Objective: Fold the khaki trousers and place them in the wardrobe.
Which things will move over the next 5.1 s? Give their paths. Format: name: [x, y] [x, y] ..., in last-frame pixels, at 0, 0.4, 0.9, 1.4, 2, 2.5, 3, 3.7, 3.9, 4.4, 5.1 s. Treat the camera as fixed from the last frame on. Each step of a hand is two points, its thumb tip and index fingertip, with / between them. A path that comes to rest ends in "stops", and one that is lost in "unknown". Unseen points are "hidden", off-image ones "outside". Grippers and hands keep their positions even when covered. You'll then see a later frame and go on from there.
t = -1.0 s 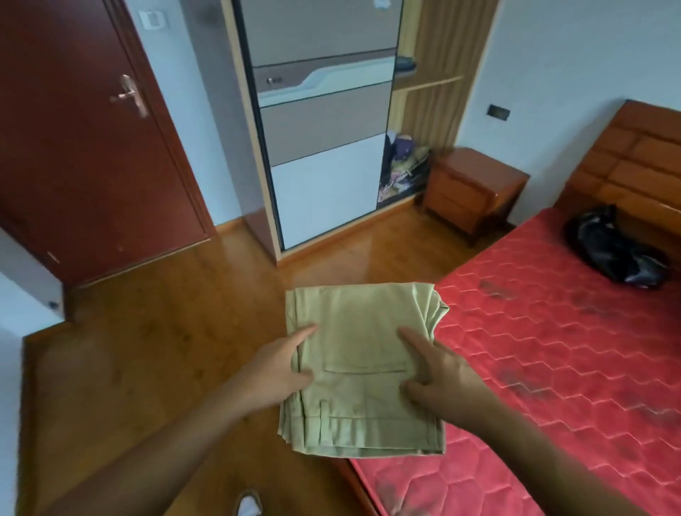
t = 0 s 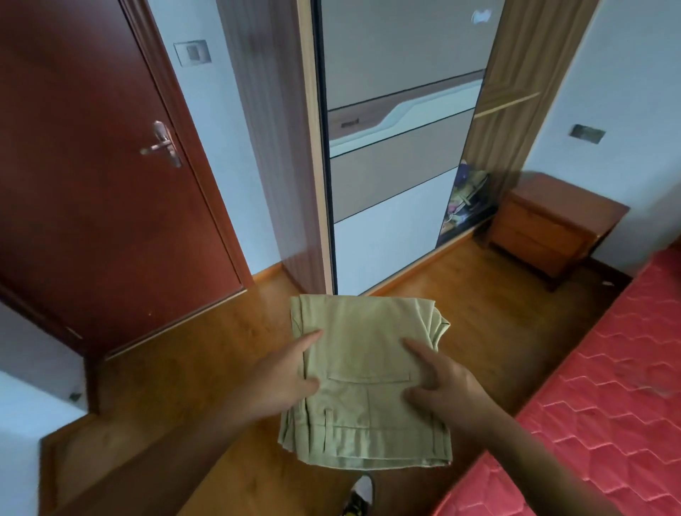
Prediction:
folded khaki trousers: [366, 380] [412, 261] [484, 177] [548, 143] [566, 103] [537, 81] [500, 66] [461, 73] [462, 65] [459, 75] [454, 81]
left hand: [319, 381]/[322, 326] [374, 266]/[381, 231] [453, 181]/[464, 162] [520, 145]/[533, 129] [540, 107]/[541, 95] [518, 86]/[513, 76] [492, 68]/[483, 61] [453, 74]/[445, 71] [452, 68]/[444, 63] [454, 72]/[446, 66] [451, 80]/[442, 77]
right hand: [408, 390]/[404, 335] [441, 274]/[444, 239] [509, 194]/[518, 171] [569, 161]/[579, 142] [583, 110]/[581, 96] [550, 87]/[545, 74] [512, 67]/[503, 58] [475, 72]/[466, 67] [477, 62]/[468, 59] [459, 70]/[453, 67] [453, 80]/[449, 77]

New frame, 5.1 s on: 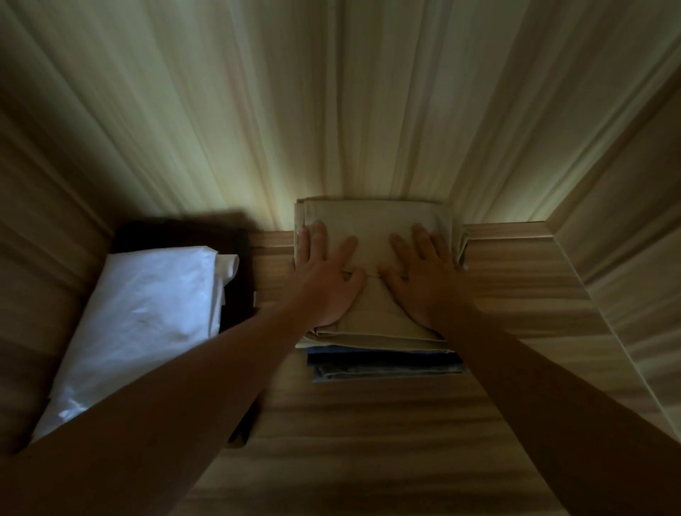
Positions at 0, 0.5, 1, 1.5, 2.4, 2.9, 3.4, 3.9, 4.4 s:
folded khaki trousers: [373, 271] [377, 270] [378, 297] [378, 297] [378, 297] [378, 297] hidden hidden hidden
sliding wardrobe door: outside outside outside outside hidden outside outside [194, 317] [413, 314]
left hand: [361, 268]/[352, 234] [366, 265]/[350, 224] [333, 361]/[322, 312] unknown
right hand: [382, 266]/[395, 233] [382, 264]/[401, 228] [418, 384]/[426, 352] unknown

